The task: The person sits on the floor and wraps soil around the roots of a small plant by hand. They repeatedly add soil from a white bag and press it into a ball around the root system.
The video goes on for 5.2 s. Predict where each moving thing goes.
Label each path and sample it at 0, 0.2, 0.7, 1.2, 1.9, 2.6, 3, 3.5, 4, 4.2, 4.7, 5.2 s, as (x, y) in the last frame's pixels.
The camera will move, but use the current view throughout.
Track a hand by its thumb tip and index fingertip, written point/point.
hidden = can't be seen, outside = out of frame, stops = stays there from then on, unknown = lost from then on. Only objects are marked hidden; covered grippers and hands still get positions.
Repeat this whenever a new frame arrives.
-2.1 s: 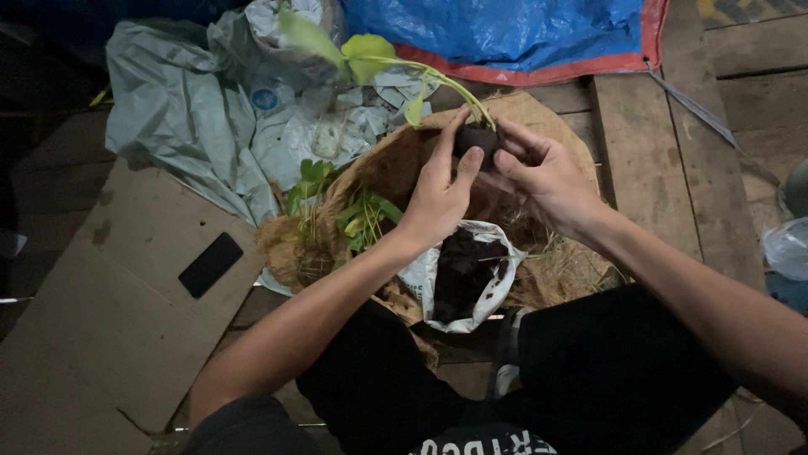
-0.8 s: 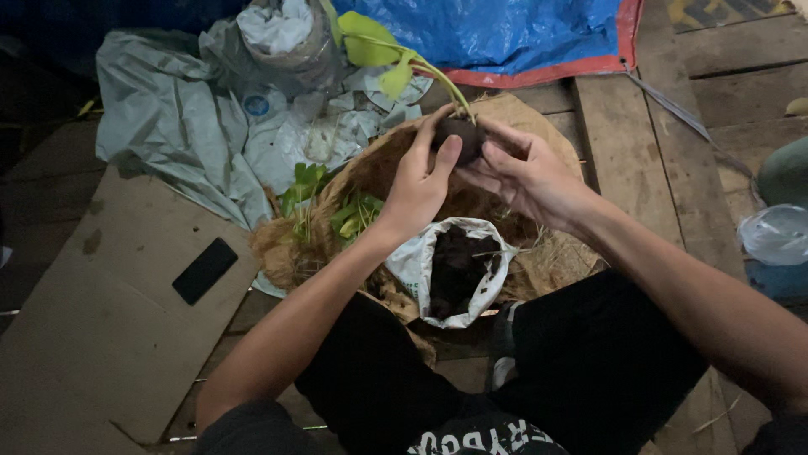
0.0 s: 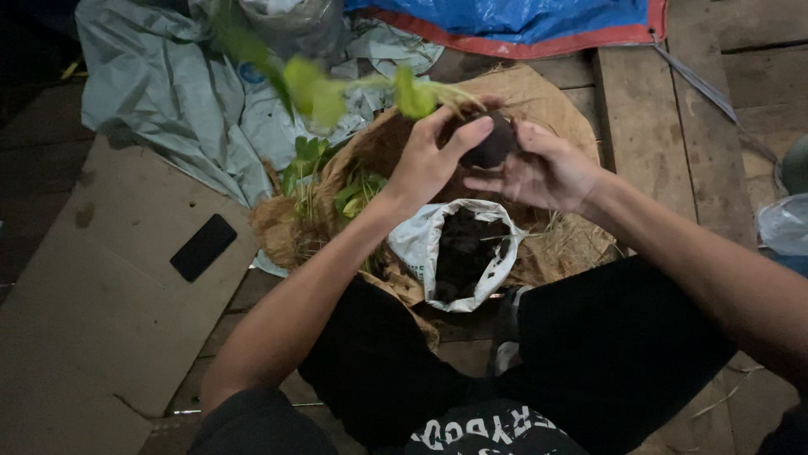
leafy plant with soil root ball: (486, 136) (480, 137) (465, 130) (466, 121) (469, 141) (421, 147) (420, 141) (422, 139) (425, 145) (424, 142) (422, 138) (427, 143)
left hand: (485, 128)/(498, 106) (477, 121)/(497, 121) (464, 104)/(467, 118) (488, 122)/(476, 130) (480, 119)/(479, 103) (425, 123)/(433, 123) (423, 122)/(433, 120) (421, 117)/(435, 118) (427, 121)/(441, 121) (424, 118)/(436, 121) (418, 116)/(430, 117) (428, 120)/(440, 118)
right hand: (510, 131)/(476, 127) (501, 120)/(468, 124) (491, 115)/(458, 139) (487, 121)/(453, 134) (519, 116)/(480, 138) (459, 258)/(455, 230) (456, 263)/(463, 237) (453, 253)/(457, 222) (451, 251)/(459, 224) (450, 258)/(459, 230) (463, 252)/(464, 226) (463, 240)/(466, 226)

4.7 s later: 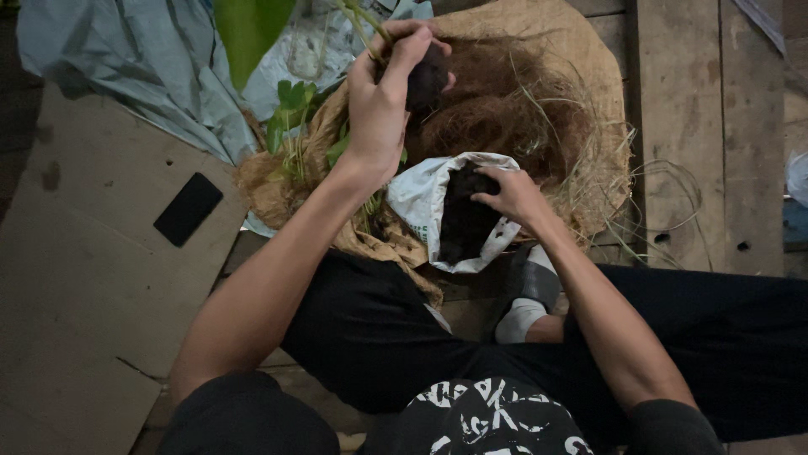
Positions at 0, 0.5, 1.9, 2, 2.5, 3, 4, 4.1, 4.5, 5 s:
leafy plant with soil root ball: (423, 72) (429, 79) (432, 84) (433, 84) (435, 84) (434, 80) (421, 71) (424, 74) (429, 64) (427, 63)
small clump of dark soil: hidden hidden hidden hidden (499, 183) (498, 174) (508, 111) (503, 113) (488, 134) (497, 127)
left hand: (416, 42)/(432, 42) (429, 47)/(445, 43) (438, 49)/(450, 45) (437, 49)/(449, 44) (438, 50)/(453, 47) (441, 46)/(452, 43) (410, 28)/(433, 30) (412, 29)/(433, 31) (421, 18)/(441, 26) (417, 18)/(444, 26)
right hand: (474, 199)/(476, 170) (475, 187)/(478, 169) (486, 201)/(477, 177) (486, 203)/(478, 180) (487, 189)/(489, 172) (490, 189)/(487, 168) (497, 107)/(482, 90) (488, 110)/(473, 100) (470, 136)/(460, 126) (479, 128)/(467, 118)

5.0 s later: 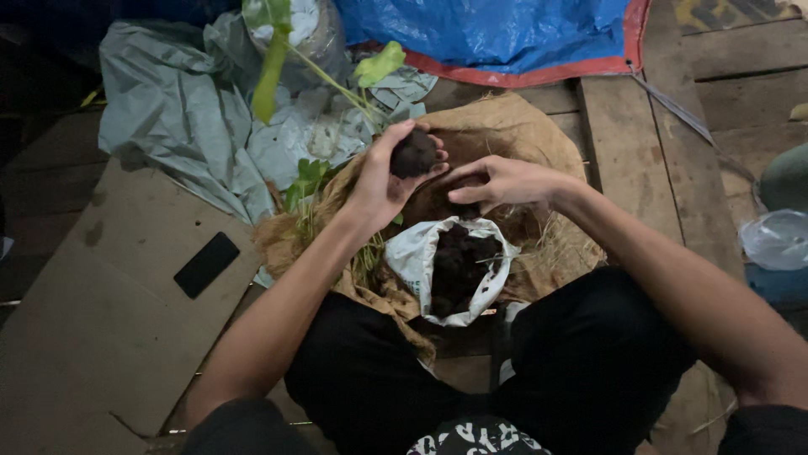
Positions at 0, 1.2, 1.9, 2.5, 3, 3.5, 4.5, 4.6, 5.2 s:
leafy plant with soil root ball: (412, 152) (434, 139) (427, 133) (430, 136) (432, 138) (430, 138) (429, 139) (430, 139) (439, 148)
small clump of dark soil: (465, 198) (457, 185) (495, 188) (509, 181) (505, 173) (495, 164) (485, 158) (488, 162) (479, 162)
left hand: (405, 124)/(423, 129) (439, 116)/(446, 119) (429, 107)/(440, 110) (433, 111)/(443, 115) (434, 113)/(444, 117) (432, 111)/(443, 115) (430, 112)/(439, 119) (429, 112)/(438, 117) (445, 122)/(453, 128)
right hand: (451, 197)/(443, 192) (449, 169)/(443, 178) (480, 179)/(471, 184) (496, 169)/(492, 173) (502, 151)/(490, 158) (492, 155)/(479, 148) (478, 158)/(474, 148) (480, 161)/(476, 151) (480, 154)/(476, 148)

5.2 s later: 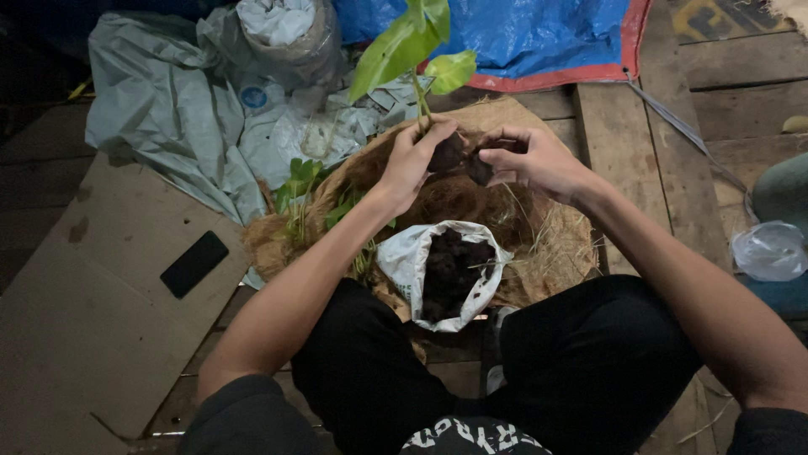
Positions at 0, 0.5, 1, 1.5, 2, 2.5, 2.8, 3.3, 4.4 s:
leafy plant with soil root ball: (443, 149) (431, 136) (433, 136) (431, 137) (434, 137) (442, 140) (443, 141) (441, 139) (437, 134)
small clump of dark soil: (482, 164) (488, 174) (474, 193) (475, 186) (450, 166) (455, 164) (453, 165) (449, 164) hidden
left hand: (449, 124)/(457, 130) (431, 110)/(440, 117) (432, 111)/(442, 115) (429, 112)/(438, 115) (434, 107)/(443, 111) (442, 110)/(454, 114) (441, 110)/(452, 116) (437, 108)/(447, 113) (431, 97)/(444, 101)
right hand: (484, 156)/(479, 151) (471, 181)/(463, 175) (463, 198)/(458, 191) (472, 180)/(463, 171) (475, 156)/(452, 153) (471, 148)/(449, 155) (466, 147)/(447, 158) (472, 139)/(451, 152) (463, 142)/(440, 147)

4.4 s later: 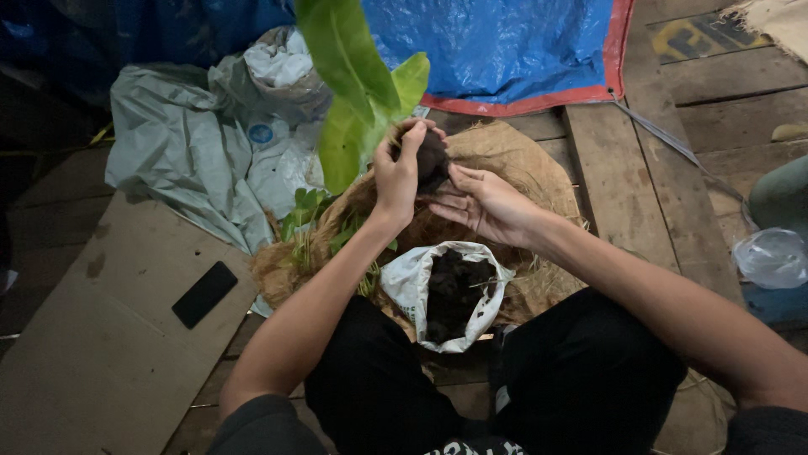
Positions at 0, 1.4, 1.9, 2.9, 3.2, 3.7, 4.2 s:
left hand: (420, 125)/(433, 128) (426, 140)/(442, 141) (427, 132)/(444, 139) (416, 123)/(430, 126) (422, 123)/(437, 126) (423, 128)/(436, 132) (417, 125)/(430, 128)
right hand: (453, 165)/(432, 170) (463, 156)/(446, 174) (465, 153)/(440, 174) (455, 159)/(434, 161) (452, 159)/(436, 165) (457, 154)/(446, 169) (449, 166)/(434, 166)

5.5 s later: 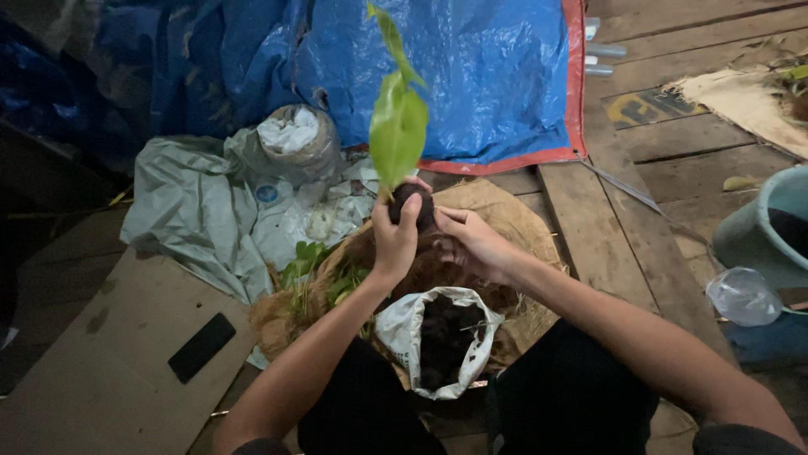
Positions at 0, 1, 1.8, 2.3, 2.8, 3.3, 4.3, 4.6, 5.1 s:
left hand: (415, 196)/(420, 185) (414, 191)/(414, 182) (411, 189)/(415, 181) (415, 193)/(413, 176) (436, 206)/(428, 176) (430, 205)/(425, 184) (433, 202)/(424, 188) (432, 199)/(423, 186) (444, 200)/(431, 187)
right hand: (438, 211)/(419, 217) (441, 211)/(421, 216) (442, 212)/(425, 218) (450, 204)/(432, 213) (461, 206)/(443, 215) (448, 214)/(436, 225) (436, 217)/(429, 228) (440, 223)/(424, 218) (445, 224)/(437, 214)

